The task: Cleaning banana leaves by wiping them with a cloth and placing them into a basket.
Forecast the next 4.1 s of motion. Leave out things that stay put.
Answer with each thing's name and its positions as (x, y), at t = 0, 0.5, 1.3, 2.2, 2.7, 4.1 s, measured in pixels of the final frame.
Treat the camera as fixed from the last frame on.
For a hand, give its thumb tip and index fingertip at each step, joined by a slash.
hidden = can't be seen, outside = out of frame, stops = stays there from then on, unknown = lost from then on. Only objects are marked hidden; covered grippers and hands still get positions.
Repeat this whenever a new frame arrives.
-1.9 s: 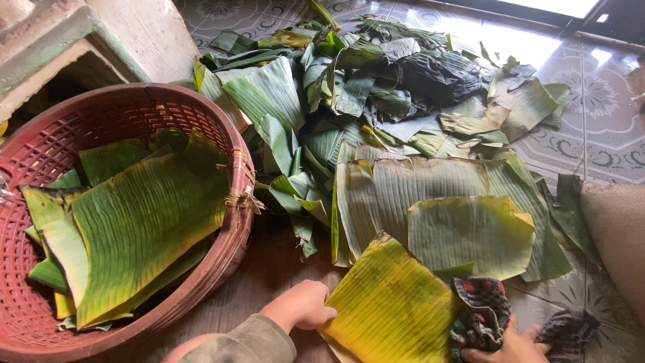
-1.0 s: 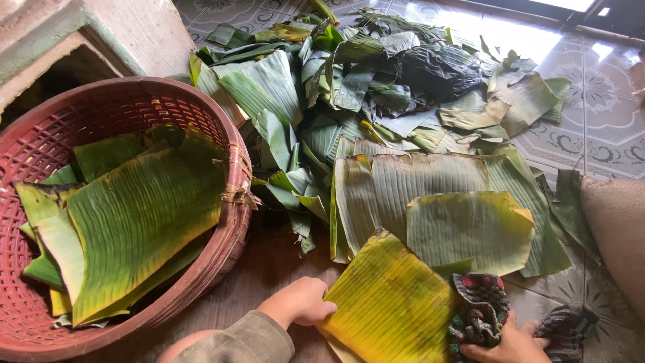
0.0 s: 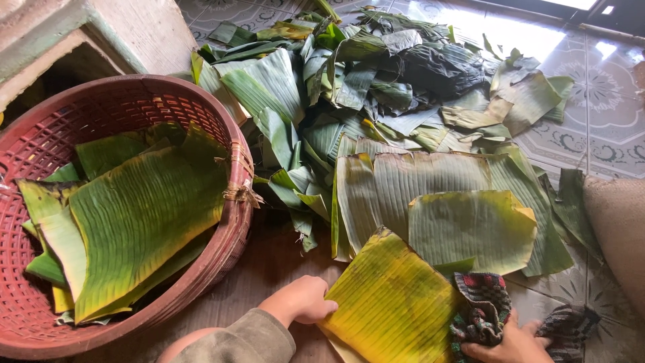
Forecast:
left hand: (329, 307)/(319, 307) (329, 308)/(319, 308) (330, 307)/(320, 307) (325, 303)/(323, 302) (326, 285)/(325, 301) (319, 302)/(317, 298)
right hand: (466, 349)/(489, 307) (466, 347)/(513, 311) (468, 346)/(511, 310) (469, 348)/(503, 309) (470, 344)/(507, 310) (472, 344)/(490, 309)

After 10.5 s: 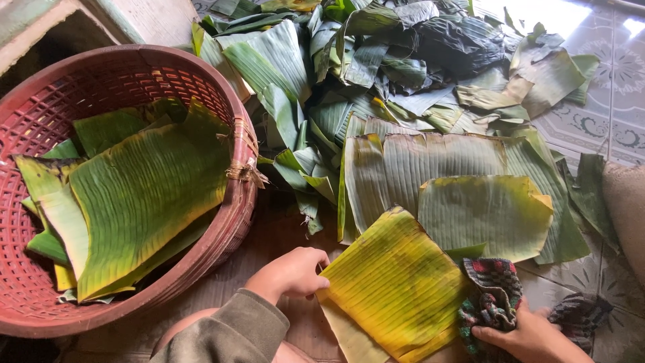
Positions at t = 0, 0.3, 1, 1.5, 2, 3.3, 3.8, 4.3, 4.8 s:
left hand: (318, 287)/(324, 280) (318, 285)/(324, 279) (318, 283)/(325, 278) (320, 285)/(323, 277) (321, 283)/(324, 274) (324, 275)/(328, 274) (330, 272)/(325, 277) stops

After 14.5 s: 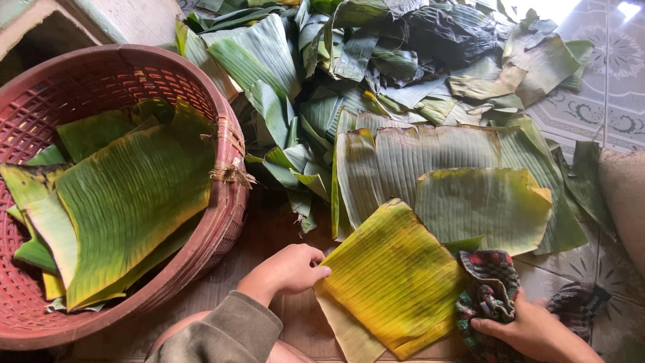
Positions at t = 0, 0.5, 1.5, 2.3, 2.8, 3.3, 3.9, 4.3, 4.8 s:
left hand: (323, 271)/(320, 275) (329, 277)/(323, 267) (324, 269)/(325, 267) (324, 248)/(319, 250) (321, 247)/(317, 249) (321, 249)/(312, 250) (311, 260)/(314, 262) (319, 263)/(317, 264) (322, 261)/(317, 263)

